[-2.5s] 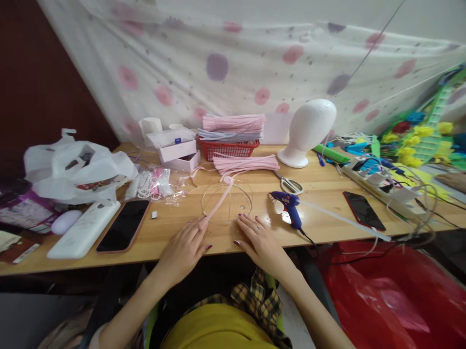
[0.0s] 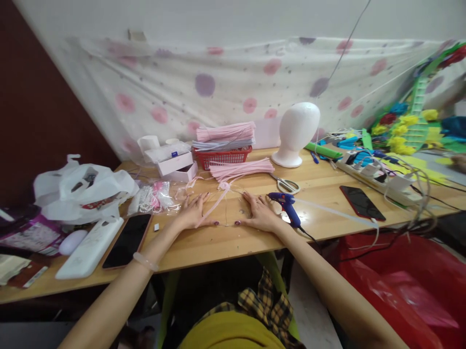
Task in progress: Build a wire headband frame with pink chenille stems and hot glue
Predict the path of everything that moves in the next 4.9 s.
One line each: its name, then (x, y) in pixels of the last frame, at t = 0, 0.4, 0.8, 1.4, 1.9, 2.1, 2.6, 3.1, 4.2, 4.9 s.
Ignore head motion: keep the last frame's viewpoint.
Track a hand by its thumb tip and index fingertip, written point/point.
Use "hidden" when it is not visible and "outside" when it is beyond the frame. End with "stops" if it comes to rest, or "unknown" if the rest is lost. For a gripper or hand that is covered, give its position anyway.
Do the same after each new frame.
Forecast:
wire dome frame with pink chenille stem: (226, 204) (226, 221) (225, 220) (224, 220) (224, 222) (227, 222) (226, 223) (228, 230) (227, 225) (219, 219)
left hand: (218, 225)/(209, 194) (208, 245)/(206, 200) (209, 238)/(213, 193) (207, 235)/(207, 192) (212, 233)/(202, 199) (211, 236)/(205, 199) (208, 232)/(200, 202) (208, 250)/(205, 241) (205, 230)/(206, 218) (200, 223)/(200, 217)
right hand: (236, 224)/(242, 193) (249, 248)/(249, 199) (247, 246)/(243, 194) (244, 246)/(241, 201) (243, 239)/(242, 204) (243, 244)/(238, 204) (243, 242)/(241, 206) (246, 260)/(248, 233) (248, 245)/(245, 233) (238, 235)/(239, 210)

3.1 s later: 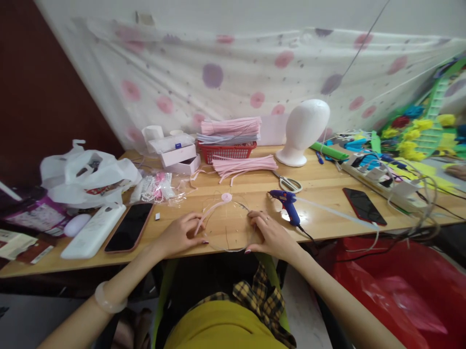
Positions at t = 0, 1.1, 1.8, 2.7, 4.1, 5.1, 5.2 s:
wire dome frame with pink chenille stem: (227, 223) (227, 218) (220, 212) (219, 213) (217, 208) stops
left hand: (207, 241)/(204, 232) (205, 221)/(206, 210) (200, 214)/(201, 209) (197, 211)/(193, 190) (199, 215)/(198, 200) (197, 220)/(205, 192) (196, 220)/(204, 192)
right hand: (243, 253)/(247, 227) (246, 238)/(244, 227) (237, 228)/(240, 204) (237, 231)/(240, 203) (234, 228)/(238, 205) (229, 230)/(234, 193) (229, 230)/(233, 193)

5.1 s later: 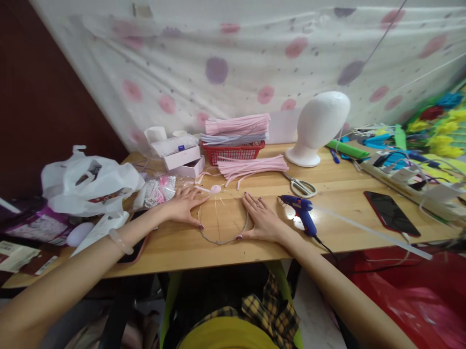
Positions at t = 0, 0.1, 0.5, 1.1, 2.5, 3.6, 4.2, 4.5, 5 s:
wire dome frame with pink chenille stem: (221, 215) (221, 215) (220, 215) (219, 214) (216, 217) (228, 240) (240, 248) (230, 247) (229, 254)
left hand: (201, 228)/(209, 197) (201, 228)/(209, 197) (200, 228)/(208, 195) (203, 228)/(209, 195) (195, 227)/(193, 205) (219, 188)/(218, 196) (230, 196)/(232, 207) (228, 194)/(233, 202) (224, 194)/(241, 195)
right hand: (236, 240)/(241, 198) (236, 240)/(240, 198) (233, 238)/(239, 199) (232, 235)/(239, 199) (240, 230)/(239, 198) (252, 204)/(239, 203) (260, 206)/(237, 198) (257, 203)/(238, 197) (256, 202)/(240, 197)

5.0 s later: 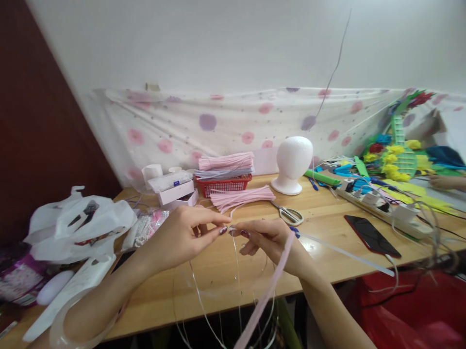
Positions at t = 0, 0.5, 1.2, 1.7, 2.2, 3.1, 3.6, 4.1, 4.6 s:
wire dome frame with pink chenille stem: (224, 288) (224, 293) (223, 272) (222, 243) (222, 248) (217, 228) (219, 233) (221, 233) (222, 246)
left hand: (217, 227)/(232, 227) (215, 230)/(232, 239) (212, 220)/(210, 226) (211, 207)/(206, 211) (208, 207)/(205, 219) (189, 209)/(189, 213) (196, 213)/(197, 217) (203, 222)/(204, 221) (189, 244)/(191, 239)
right hand: (245, 232)/(232, 229) (240, 245)/(229, 242) (250, 221)/(242, 232) (248, 211)/(241, 206) (239, 217)/(236, 213) (242, 212)/(239, 214) (242, 215)/(241, 213) (242, 224)/(242, 219) (249, 241)/(246, 229)

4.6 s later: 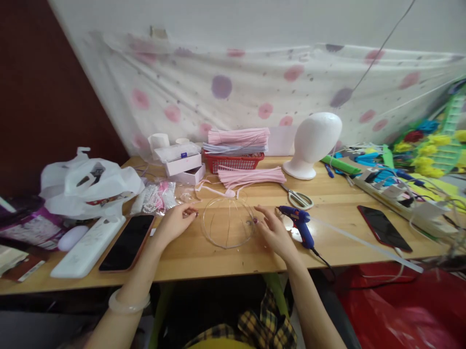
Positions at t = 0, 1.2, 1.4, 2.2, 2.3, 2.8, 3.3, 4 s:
wire dome frame with pink chenille stem: (227, 221) (228, 219) (227, 219) (227, 219) (227, 219) (225, 218) (225, 220) (237, 235)
left hand: (195, 216)/(197, 211) (209, 220)/(207, 218) (207, 223)/(208, 217) (209, 225)/(208, 202) (206, 219)/(206, 200) (202, 213)/(205, 208) (197, 213)/(205, 210) (208, 206)/(204, 188)
right hand: (255, 219)/(253, 207) (251, 227)/(245, 217) (251, 226)/(246, 217) (247, 228)/(248, 216) (249, 226)/(252, 211) (253, 227)/(249, 215) (253, 225)/(246, 223) (283, 221)/(269, 220)

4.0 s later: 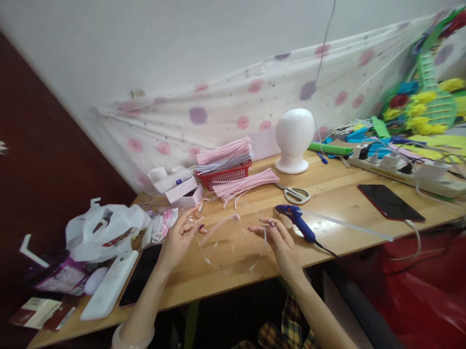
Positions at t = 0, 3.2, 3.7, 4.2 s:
wire dome frame with pink chenille stem: (233, 244) (198, 246) (208, 255) (219, 247)
left hand: (201, 223)/(198, 207) (171, 244)/(179, 240) (188, 249)/(192, 238) (205, 252)/(205, 247)
right hand: (270, 220)/(262, 222) (259, 184)/(264, 177) unknown

